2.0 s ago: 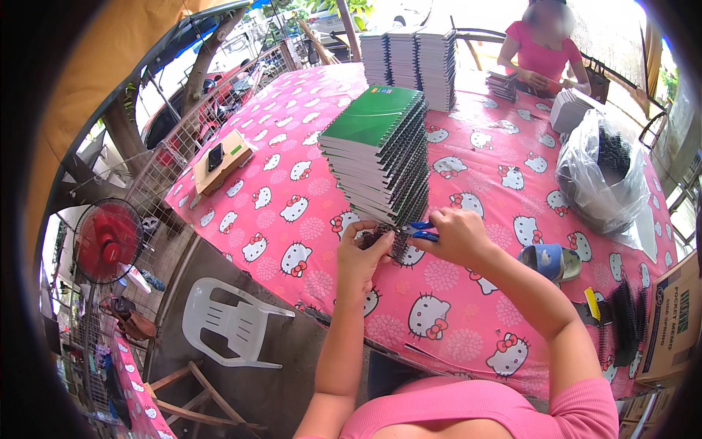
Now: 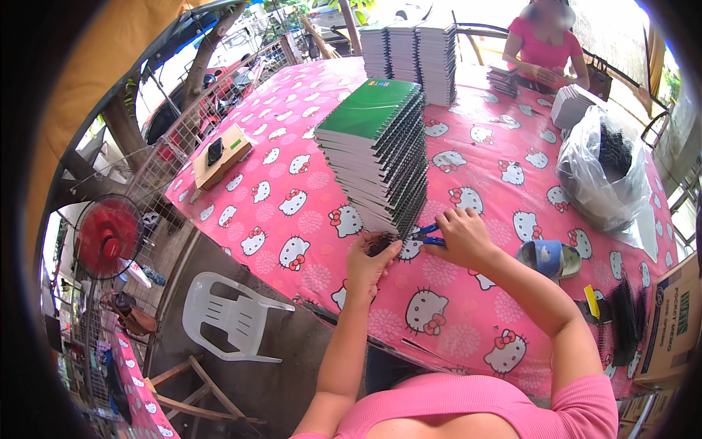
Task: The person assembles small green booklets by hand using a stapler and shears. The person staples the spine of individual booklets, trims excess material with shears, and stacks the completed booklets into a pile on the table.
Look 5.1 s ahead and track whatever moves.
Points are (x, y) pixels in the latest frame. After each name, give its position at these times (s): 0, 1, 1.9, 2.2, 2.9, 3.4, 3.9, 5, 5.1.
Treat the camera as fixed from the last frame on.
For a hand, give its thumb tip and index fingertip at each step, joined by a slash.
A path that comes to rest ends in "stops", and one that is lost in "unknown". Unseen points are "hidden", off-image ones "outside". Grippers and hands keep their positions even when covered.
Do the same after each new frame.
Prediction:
blue-handled cutting pliers: (426, 235) (429, 242) (420, 240) (426, 243) (471, 240) (477, 243) hidden (415, 170) (408, 169)
bunch of black spiral coil offcuts: (378, 244) (376, 247) (389, 249) (388, 252) (406, 264) (471, 180) hidden hidden hidden
left hand: (395, 242)/(383, 235) (394, 245)/(382, 239) (403, 254)/(383, 240) (397, 252)/(383, 242) (422, 268)/(412, 250) (476, 157)/(477, 166) (623, 126)/(605, 125) (415, 136)/(415, 124) (418, 134)/(417, 125)
right hand: (419, 246)/(442, 228) (425, 253)/(445, 242) (421, 254)/(437, 231) (427, 255)/(444, 239) (476, 234)/(458, 256) (486, 226)/(460, 243) (483, 228)/(459, 248) (414, 185)/(424, 150) (422, 174)/(419, 165)

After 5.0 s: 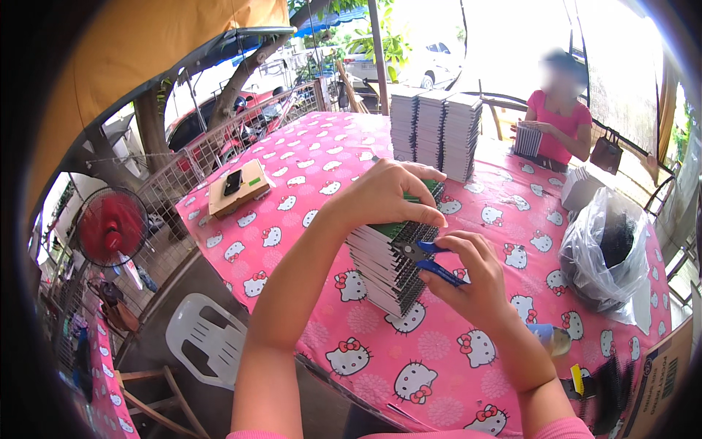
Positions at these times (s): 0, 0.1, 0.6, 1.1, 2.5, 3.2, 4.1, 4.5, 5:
blue-handled cutting pliers: (430, 258) (423, 255) (429, 264) (431, 269) (432, 280) (431, 282) (422, 285) stops
left hand: (435, 225)/(437, 213) (438, 225)/(439, 214) (442, 234)/(429, 225) (444, 237)/(421, 232) (441, 238)/(419, 233) (439, 237)/(419, 230) (427, 226)/(415, 227) stops
right hand: (426, 272)/(441, 240) (436, 263)/(433, 252) (425, 276)/(432, 260) (425, 275)/(433, 252) (428, 289)/(435, 270) (424, 292)/(440, 263) (425, 290)/(431, 285) stops

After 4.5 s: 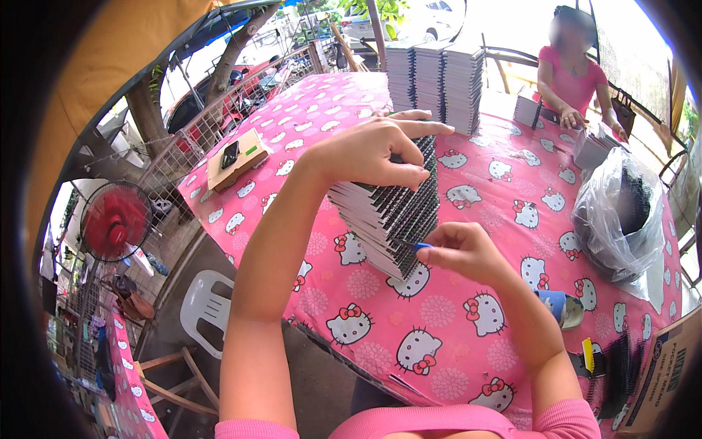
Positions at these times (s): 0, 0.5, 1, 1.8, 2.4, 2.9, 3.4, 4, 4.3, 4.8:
blue-handled cutting pliers: (420, 247) (420, 251) (426, 252) (431, 256) (428, 264) (424, 274) (427, 266) (420, 267) stops
right hand: (420, 251)/(426, 250) (420, 257)/(428, 251) (423, 256)/(432, 250) (430, 264)/(441, 240) (428, 268)/(431, 261) (421, 267)/(427, 265) (426, 279)/(436, 253) (422, 274)/(430, 266) (421, 275)/(430, 257) (421, 278)/(431, 254)

